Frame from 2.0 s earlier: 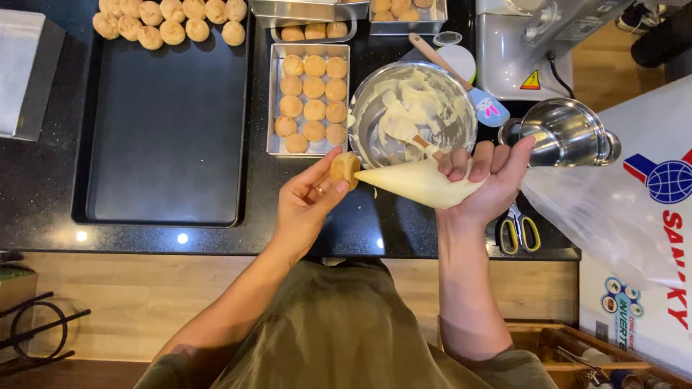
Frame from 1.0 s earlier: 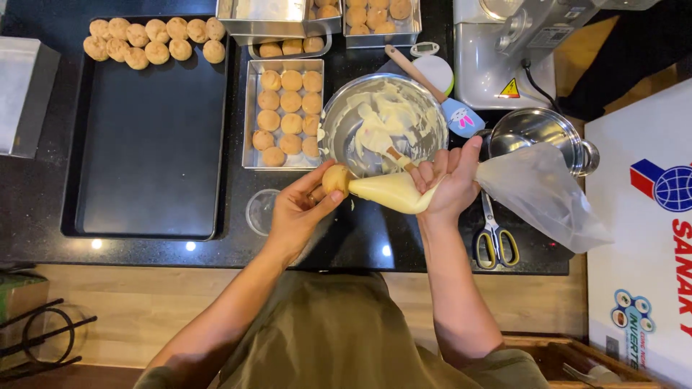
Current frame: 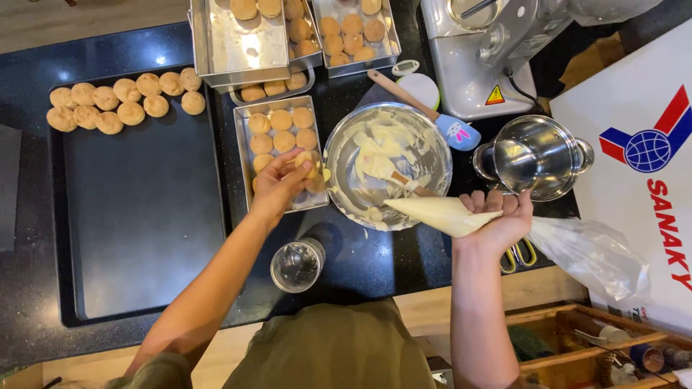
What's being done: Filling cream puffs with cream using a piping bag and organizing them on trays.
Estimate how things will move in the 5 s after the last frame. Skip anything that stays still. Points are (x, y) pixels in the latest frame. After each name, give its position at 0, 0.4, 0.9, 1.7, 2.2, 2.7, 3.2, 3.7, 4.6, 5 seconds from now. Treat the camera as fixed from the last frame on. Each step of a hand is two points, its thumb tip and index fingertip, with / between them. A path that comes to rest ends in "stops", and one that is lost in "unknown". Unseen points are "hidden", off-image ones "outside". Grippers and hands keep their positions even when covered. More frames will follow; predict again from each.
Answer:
piping bag with cream: (487, 219) (482, 225) (486, 215) (472, 195) (474, 201) (473, 203) (476, 199) (469, 188) (355, 131) (371, 128)
round golden cream puff: (307, 164) (312, 149) (295, 124) (311, 126) (320, 126) (303, 132) (261, 77) (219, 22) stops
left hand: (306, 165)/(304, 151) (319, 157)/(314, 135) (298, 119)/(305, 112) (317, 120)/(313, 121) (333, 125)/(315, 125) (309, 122)/(308, 124) (236, 30)/(220, 10) (212, 26)/outside (395, 123)/(391, 87) (382, 88)/(405, 72)
right hand: (531, 190)/(507, 218) (525, 199)/(502, 224) (527, 186)/(506, 210) (510, 168)/(490, 190) (514, 173)/(493, 197) (515, 174)/(493, 199) (515, 168)/(495, 191) (509, 157)/(489, 184) (348, 148)/(349, 126) (372, 135)/(358, 119)

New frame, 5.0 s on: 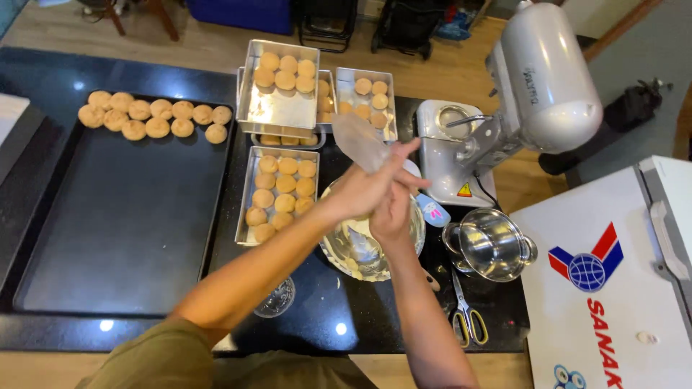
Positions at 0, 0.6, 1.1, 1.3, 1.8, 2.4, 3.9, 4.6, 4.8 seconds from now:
piping bag with cream: (381, 178) (409, 182) (427, 226) (446, 240) (448, 232) (448, 220) (454, 231) (450, 234) (457, 245)
round golden cream puff: (183, 128) (183, 128) (183, 128) (192, 126) (194, 131) (324, 179) (363, 212) (358, 213) (360, 221)
left hand: (399, 150)/(415, 145) (413, 172)/(416, 135) (190, 135)/(179, 119) (194, 122)/(178, 105) (193, 121)/(186, 115) (315, 175)/(315, 153) (372, 219)/(372, 197) (370, 220)/(368, 197) (373, 226)/(375, 204)
right hand: (380, 184)/(370, 170) (404, 192)/(404, 193) (447, 201)/(426, 221) (475, 220)/(449, 238) (477, 213)/(451, 231) (482, 209)/(449, 209) (487, 206)/(462, 231) (477, 209)/(458, 232) (484, 219)/(464, 236)

